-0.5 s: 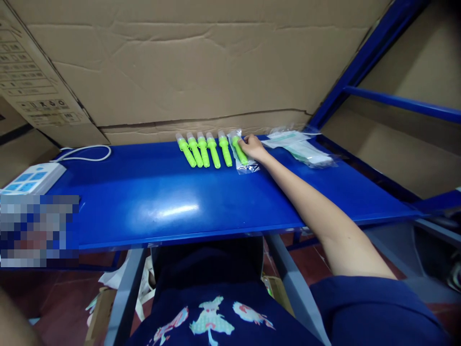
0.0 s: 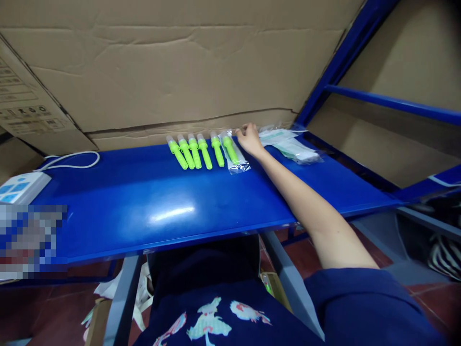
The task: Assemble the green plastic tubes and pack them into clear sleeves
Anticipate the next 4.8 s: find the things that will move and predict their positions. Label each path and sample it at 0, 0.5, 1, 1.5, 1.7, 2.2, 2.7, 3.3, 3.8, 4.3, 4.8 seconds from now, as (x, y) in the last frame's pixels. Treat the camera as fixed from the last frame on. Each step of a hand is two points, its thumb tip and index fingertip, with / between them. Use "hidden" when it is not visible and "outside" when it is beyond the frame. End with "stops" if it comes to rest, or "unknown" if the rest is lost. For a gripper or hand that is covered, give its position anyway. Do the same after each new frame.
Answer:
green tube with clear cap: (217, 150) (217, 150) (217, 150) (217, 150) (217, 150) (217, 150) (213, 149) (211, 132) (211, 133) (208, 140) (210, 145)
clear plastic sleeve: hidden (276, 144) (275, 141) (193, 152) (182, 167) (174, 172) (171, 176) (176, 179) (180, 193) (177, 194) (173, 192)
right hand: (238, 131)/(240, 129) (251, 129)/(252, 126) (260, 143)/(254, 139) (191, 173)/(174, 165) (181, 198)/(165, 189) (215, 150)/(213, 140) (216, 157)/(220, 158) (213, 133)/(217, 143) (204, 148)/(213, 142) (197, 156)/(210, 151) (216, 127)/(221, 127)

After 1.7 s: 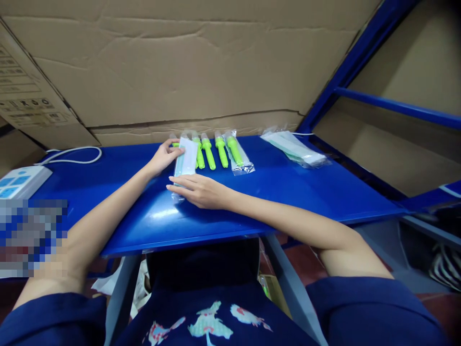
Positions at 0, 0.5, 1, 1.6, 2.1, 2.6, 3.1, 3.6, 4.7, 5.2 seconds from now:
green tube with clear cap: (221, 150) (221, 150) (217, 149) (216, 131) (217, 132) (214, 140) (215, 145) (209, 147) (206, 154) (196, 158)
clear plastic sleeve: (184, 166) (176, 170) (173, 174) (178, 178) (181, 193) (179, 193) (175, 191) (168, 185) (172, 186) (175, 186)
left hand: (187, 147)/(183, 144) (179, 149)/(172, 141) (182, 153)/(176, 147) (187, 157)/(181, 149) (199, 171)/(195, 160) (204, 172)/(199, 163) (202, 168)/(197, 160) (194, 163)/(188, 155) (199, 168)/(194, 159) (201, 167)/(196, 158)
right hand: (183, 197)/(167, 188) (219, 149)/(217, 139) (219, 156)/(223, 158) (218, 132)/(220, 142) (208, 147)/(217, 141) (200, 155)/(214, 151) (221, 126)/(225, 126) (225, 137)/(224, 131) (215, 136)/(220, 139) (212, 141)/(214, 139)

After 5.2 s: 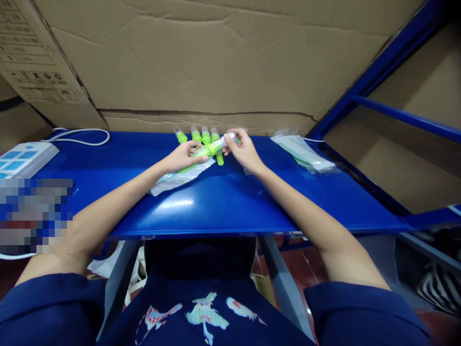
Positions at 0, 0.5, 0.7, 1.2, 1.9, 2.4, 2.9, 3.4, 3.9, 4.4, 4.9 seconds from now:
green tube with clear cap: (210, 150) (206, 151) (204, 151) (194, 158) (183, 170) (181, 178) (186, 175) (194, 179) (201, 186) (202, 185) (204, 183)
clear plastic sleeve: (181, 177) (182, 175) (181, 175) (180, 175) (178, 180) (179, 184) (185, 181) (192, 184) (201, 190) (202, 190) (205, 188)
left hand: (209, 161)/(205, 151) (211, 157)/(207, 150) (210, 155)/(207, 150) (210, 152)/(207, 151) (207, 145)/(202, 149) (208, 148)/(203, 150) (210, 143)/(203, 143) (208, 143)/(204, 146) (208, 149)/(205, 144) (205, 144)/(205, 145) (208, 147)/(202, 142)
right hand: (225, 135)/(226, 134) (217, 144)/(223, 131) (216, 145)/(220, 131) (215, 151)/(212, 135) (208, 160)/(208, 136) (206, 164)/(203, 139) (211, 145)/(212, 144) (208, 148)/(212, 151) (210, 153)/(209, 146) (214, 154)/(209, 154) (216, 138)/(216, 149)

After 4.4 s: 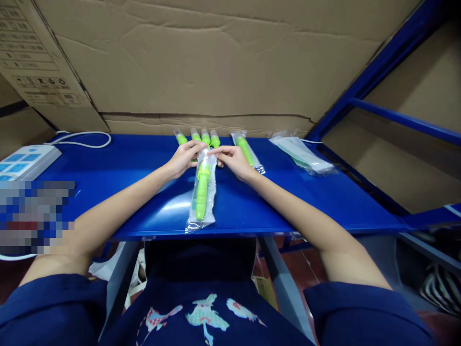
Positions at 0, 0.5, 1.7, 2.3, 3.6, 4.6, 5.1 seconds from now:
green tube with clear cap: (202, 186) (204, 184) (205, 190) (206, 189) (225, 146) (230, 154) (231, 151)
clear plastic sleeve: (202, 191) (205, 189) (203, 195) (206, 194) (225, 148) (230, 158) (231, 157)
left hand: (205, 146)/(205, 147) (207, 149)/(201, 144) (212, 145)/(212, 158) (213, 147)/(210, 156) (191, 132)/(196, 143) (192, 135)/(197, 145) (196, 146)/(199, 148)
right hand: (213, 155)/(209, 156) (216, 140)/(216, 151) (211, 151)/(212, 164) (209, 153)/(214, 164) (218, 146)/(225, 146) (229, 152)/(228, 151) (230, 156)/(227, 151)

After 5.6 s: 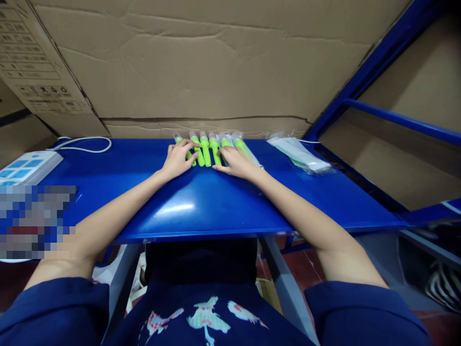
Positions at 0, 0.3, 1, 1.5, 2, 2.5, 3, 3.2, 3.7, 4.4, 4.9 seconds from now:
green tube with clear cap: (215, 150) (217, 150) (218, 149) (219, 148) (219, 147) (219, 139) (240, 121) (250, 125) (290, 119) (292, 137) (238, 135)
clear plastic sleeve: hidden hidden hidden hidden hidden hidden hidden hidden (299, 154) (309, 160) (261, 149)
left hand: (196, 154)/(199, 150) (193, 159)/(194, 158) (192, 160)/(194, 161) (195, 161)/(192, 154) (194, 161)/(193, 160) (194, 161)/(192, 161) (194, 161)/(191, 161) (194, 161)/(192, 161) stops
right hand: (214, 166)/(216, 157) (219, 164)/(214, 156) (219, 159)/(219, 151) (219, 157)/(219, 152) (221, 149)/(225, 148) (216, 140)/(220, 139) (211, 155)/(217, 144) (222, 140)/(227, 143) (281, 134)/(282, 136) (285, 151)/(289, 145) (235, 147)/(238, 147)

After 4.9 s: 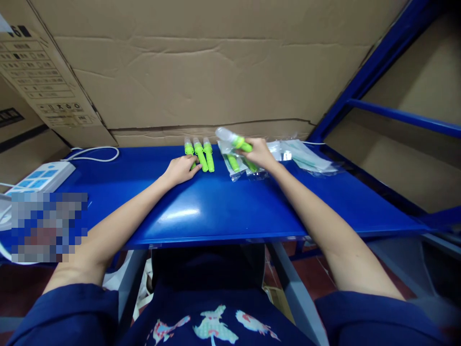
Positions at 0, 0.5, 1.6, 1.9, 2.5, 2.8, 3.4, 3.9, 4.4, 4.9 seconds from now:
green tube with clear cap: (237, 142) (220, 155) (235, 143) (233, 147) (227, 150) (220, 154) (217, 160) (225, 144) (219, 146) (225, 152)
clear plastic sleeve: (264, 154) (232, 168) (217, 169) (217, 171) (222, 174) (228, 182) (232, 189) (228, 178) (220, 179) (209, 198)
left hand: (201, 165)/(197, 164) (203, 161)/(199, 166) (176, 164)/(180, 161) (176, 168)/(183, 163) (182, 165)/(190, 164) (188, 167)/(192, 166) (192, 165)/(190, 164) (199, 154)/(198, 158) (199, 155)/(194, 151) (208, 163)/(200, 157)
right hand: (237, 152)/(241, 152) (222, 163)/(226, 165) (239, 152)/(240, 152) (237, 156)/(239, 156) (228, 160)/(237, 159) (222, 165)/(230, 165) (220, 176)/(228, 175) (222, 162)/(226, 162) (219, 151)/(221, 154) (222, 142)/(221, 152)

